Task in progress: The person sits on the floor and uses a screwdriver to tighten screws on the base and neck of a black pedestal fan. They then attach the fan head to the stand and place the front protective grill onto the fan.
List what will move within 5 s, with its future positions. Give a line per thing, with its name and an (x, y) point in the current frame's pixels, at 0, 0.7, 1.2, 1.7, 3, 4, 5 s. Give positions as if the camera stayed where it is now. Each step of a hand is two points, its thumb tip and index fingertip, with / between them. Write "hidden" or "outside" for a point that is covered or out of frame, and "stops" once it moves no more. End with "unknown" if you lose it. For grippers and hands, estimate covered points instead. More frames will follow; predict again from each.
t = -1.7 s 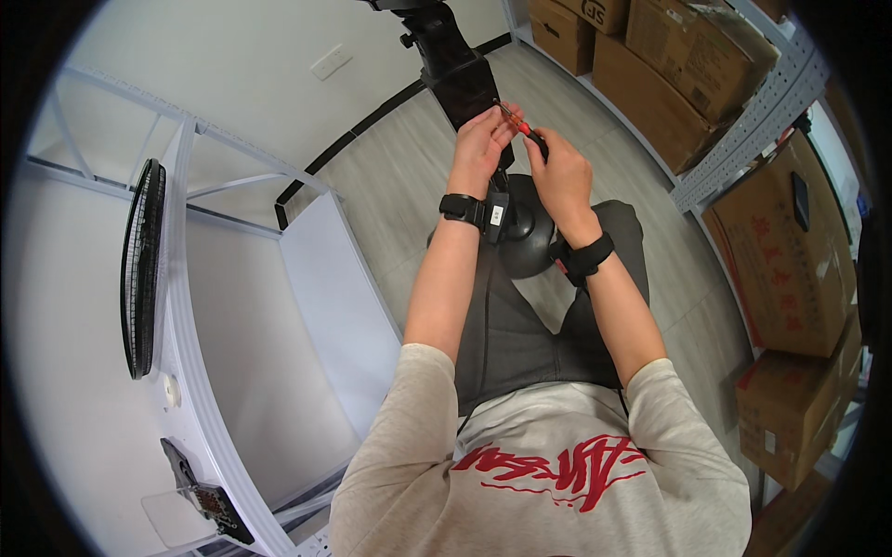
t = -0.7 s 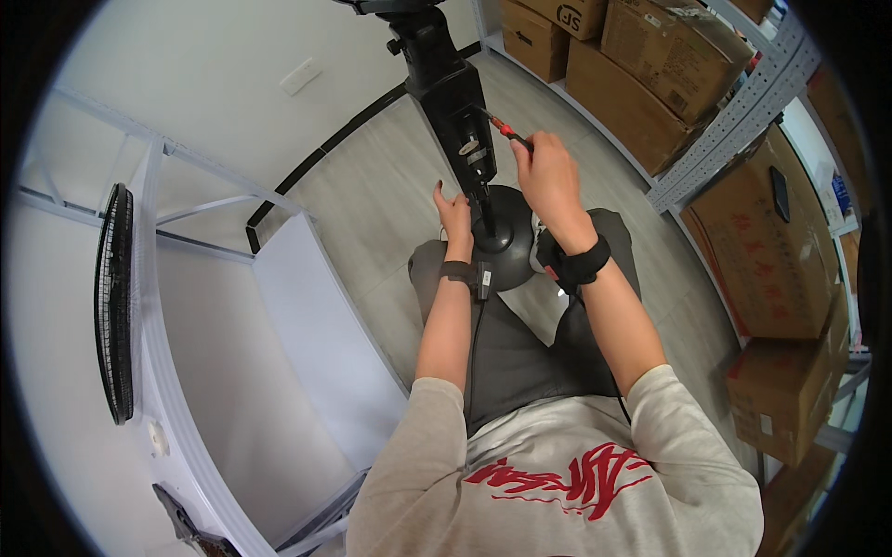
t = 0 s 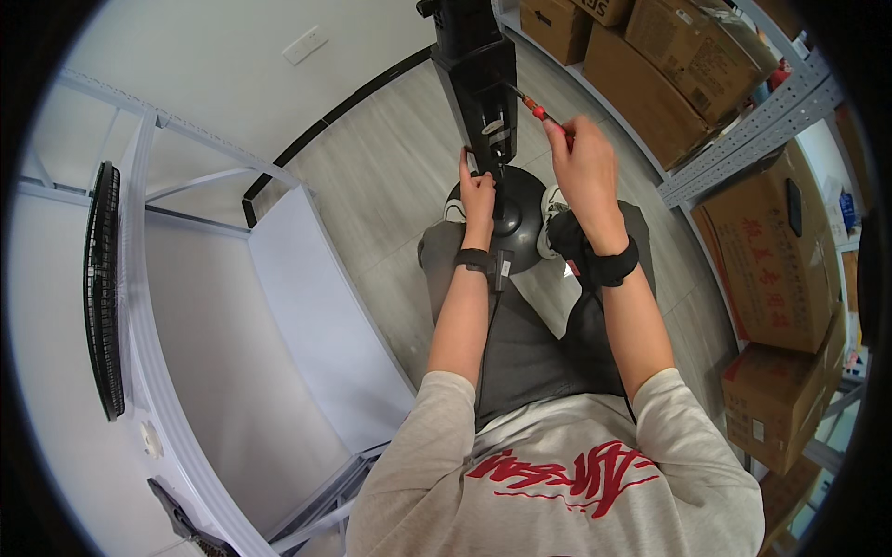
red and black screwdriver: (539, 113) (543, 114) (537, 115) (541, 114) (547, 127) (531, 228) (552, 201)
left hand: (490, 175)/(461, 150) (491, 175)/(462, 150) (488, 174)/(461, 151) (490, 175)/(462, 151) (488, 189)/(484, 180) (482, 189)/(488, 190) (494, 140)/(503, 147)
right hand: (550, 120)/(562, 135) (551, 120)/(565, 135) (542, 131)/(560, 136) (543, 125)/(560, 125) (552, 141)/(560, 134) (538, 240)/(540, 229) (561, 218)/(561, 204)

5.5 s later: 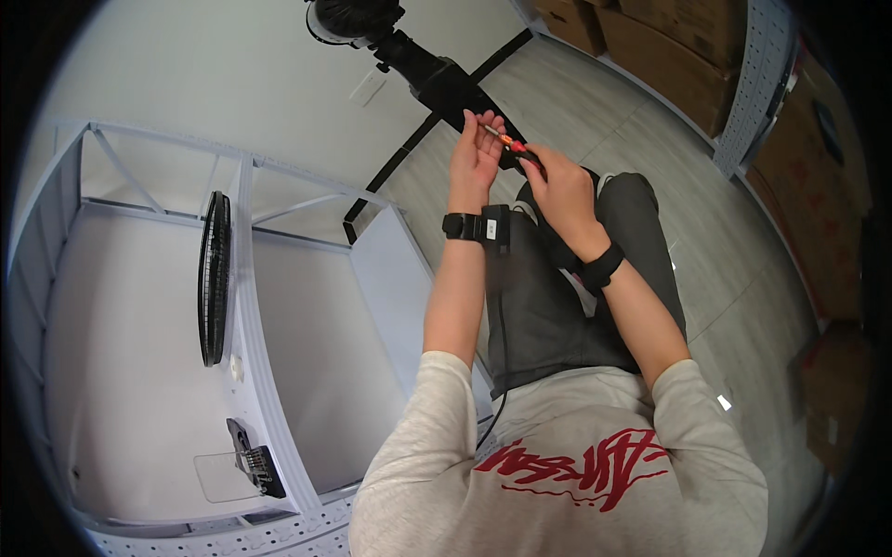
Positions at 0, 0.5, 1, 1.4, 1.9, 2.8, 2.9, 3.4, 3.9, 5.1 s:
red and black screwdriver: (517, 148) (501, 115) (485, 95) (471, 79) (449, 74) (459, 70) (459, 71) (463, 61) stops
left hand: (464, 112)/(480, 115) (456, 88)/(465, 91) (442, 74)/(457, 72) (442, 83)/(453, 83) (451, 80)/(413, 68) (455, 81)/(420, 71) (455, 81)/(419, 71) (458, 83)/(420, 77) stops
right hand: (527, 162)/(532, 149) (514, 129)/(518, 117) (499, 110)/(500, 95) (485, 93)/(485, 80) (461, 86)/(462, 72) (465, 81)/(490, 74) (459, 76)/(486, 72) (466, 59)/(493, 55) (465, 71)/(490, 64) (468, 62)/(501, 62)

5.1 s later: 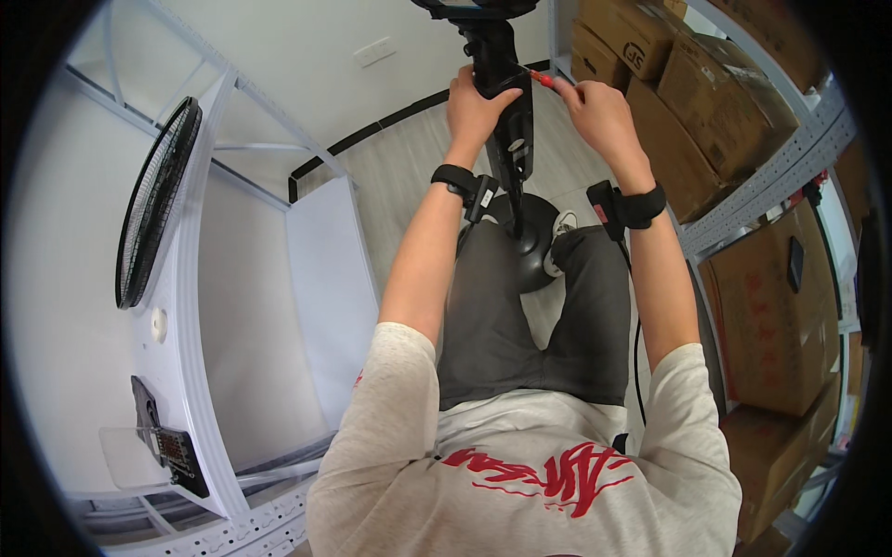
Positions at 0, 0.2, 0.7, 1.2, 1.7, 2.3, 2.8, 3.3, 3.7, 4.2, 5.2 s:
red and black screwdriver: (548, 82) (550, 81) (549, 81) (549, 83) (550, 82) (549, 79) (548, 80) (548, 80) (552, 82) (533, 95) (525, 88)
right hand: (555, 88)/(577, 102) (556, 85)/(578, 96) (553, 91)/(570, 104) (560, 88)/(576, 101) (562, 90)/(575, 91) (555, 86)/(565, 83) (558, 84)/(564, 81) (552, 86)/(565, 76) (559, 89)/(567, 87) (543, 107)/(549, 95) (542, 102)/(542, 92)

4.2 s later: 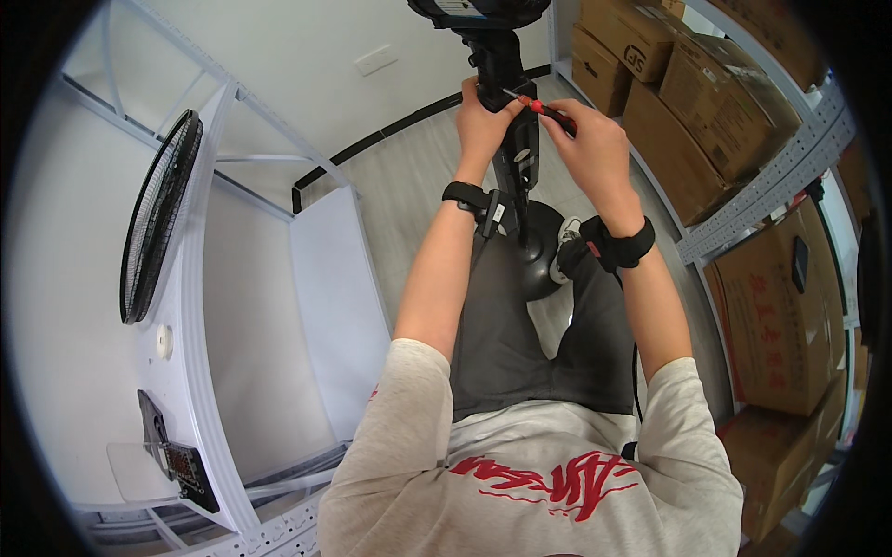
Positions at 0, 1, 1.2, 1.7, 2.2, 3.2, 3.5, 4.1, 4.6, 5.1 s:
red and black screwdriver: (538, 107) (529, 101) (532, 103) (529, 110) (526, 106) (528, 107) (528, 108) (530, 107) (565, 100) (556, 96)
right hand: (548, 119)/(554, 106) (547, 114)/(546, 104) (544, 115)/(547, 103) (536, 124)/(544, 115) (533, 124)/(539, 114) (533, 119)/(541, 110) (532, 118)/(548, 113) (533, 120)/(552, 118) (569, 111)/(581, 104) (565, 109)/(572, 97)

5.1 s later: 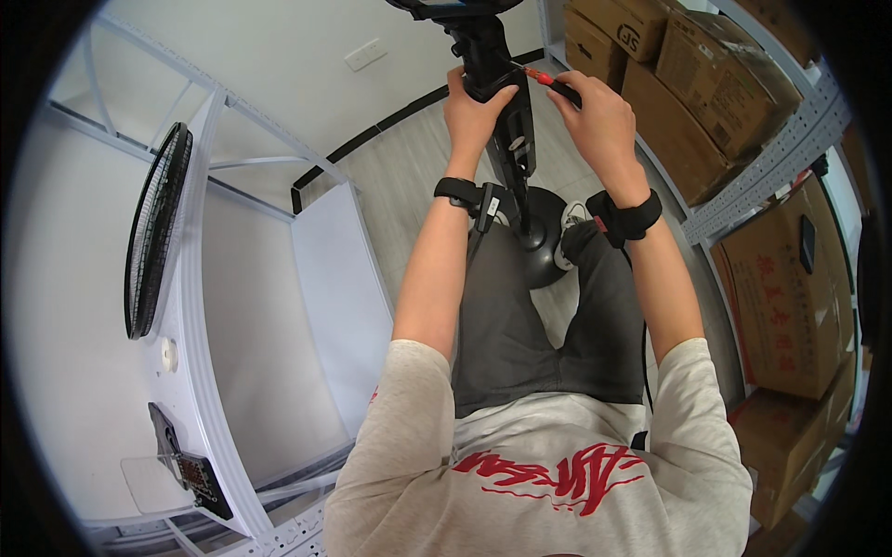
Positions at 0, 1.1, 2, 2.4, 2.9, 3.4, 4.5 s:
left hand: (516, 89)/(469, 70) (517, 90)/(469, 70) (516, 90)/(468, 69) (516, 90)/(468, 69) (515, 91)/(467, 70) (507, 88)/(459, 69) (491, 71)/(459, 51)
right hand: (556, 93)/(563, 80) (553, 89)/(559, 78) (552, 96)/(560, 85) (554, 84)/(561, 71) (556, 96)/(561, 85) (559, 98)/(566, 89) (553, 103)/(554, 99)

